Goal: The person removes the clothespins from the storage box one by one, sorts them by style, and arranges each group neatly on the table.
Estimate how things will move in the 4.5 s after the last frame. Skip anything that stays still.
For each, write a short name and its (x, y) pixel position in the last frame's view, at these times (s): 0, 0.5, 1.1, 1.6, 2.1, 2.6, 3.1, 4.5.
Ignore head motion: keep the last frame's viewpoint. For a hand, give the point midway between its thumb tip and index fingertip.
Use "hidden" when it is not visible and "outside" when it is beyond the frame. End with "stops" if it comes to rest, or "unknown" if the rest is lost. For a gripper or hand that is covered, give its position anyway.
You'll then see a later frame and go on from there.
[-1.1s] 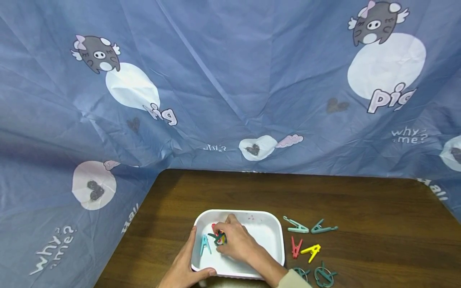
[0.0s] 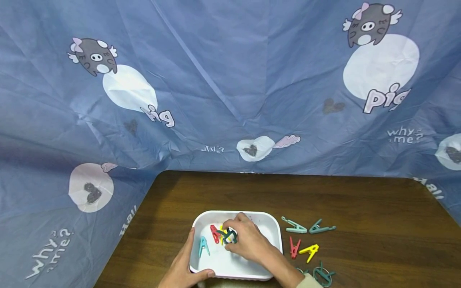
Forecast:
dark green ring clothespin: (229, 236) (239, 235) (256, 234) (276, 233) (294, 235) (314, 237) (330, 242) (351, 267)
right hand: (223, 233) (231, 231) (248, 232) (265, 230) (282, 231) (301, 234) (315, 239) (334, 261)

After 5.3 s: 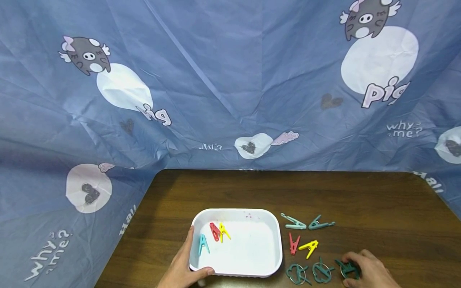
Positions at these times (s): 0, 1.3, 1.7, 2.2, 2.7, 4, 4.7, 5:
right hand: (334, 266) (321, 242) (288, 232) (262, 227) (239, 226) (217, 229) stops

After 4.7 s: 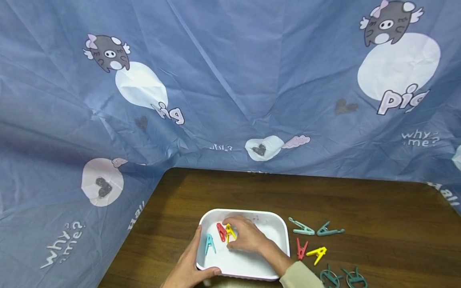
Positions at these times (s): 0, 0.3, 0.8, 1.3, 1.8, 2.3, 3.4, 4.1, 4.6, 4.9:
yellow clothespin: (230, 232) (230, 232) (229, 232) (228, 234) (229, 234) (230, 234) (245, 228) (270, 223) (296, 222) (310, 223)
right hand: (223, 231) (223, 232) (223, 230) (223, 231) (225, 231) (226, 232) (239, 224) (262, 219) (286, 218) (299, 217)

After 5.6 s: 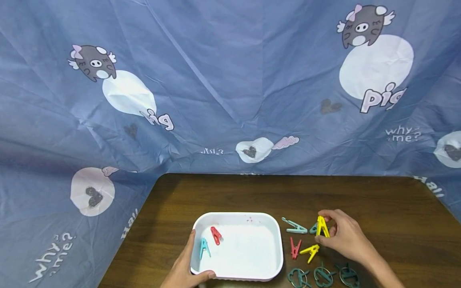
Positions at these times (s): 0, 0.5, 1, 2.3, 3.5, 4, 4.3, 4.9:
yellow clothespin: (322, 226) (329, 234) (330, 242) (328, 245) hidden (328, 246) stops
right hand: (310, 222) (316, 230) (317, 237) (315, 240) (287, 217) (256, 217) (243, 218) (226, 221)

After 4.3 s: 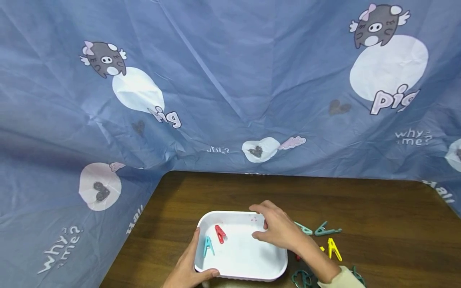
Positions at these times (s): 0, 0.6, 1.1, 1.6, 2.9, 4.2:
right hand: (248, 218) (230, 220) (220, 225) (218, 230) (216, 235) (218, 238)

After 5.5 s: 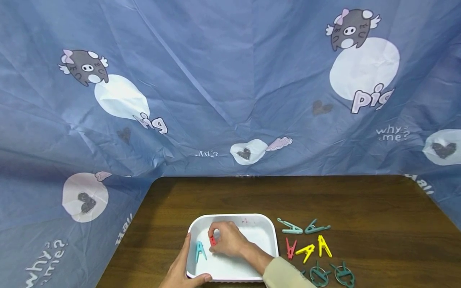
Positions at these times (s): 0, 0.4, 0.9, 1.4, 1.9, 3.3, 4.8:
red clothespin: (212, 240) (214, 238) (219, 232) (226, 227) (245, 224) (306, 218) (337, 239)
right hand: (210, 239) (211, 237) (215, 233) (222, 229) (239, 225) (297, 220) (327, 239)

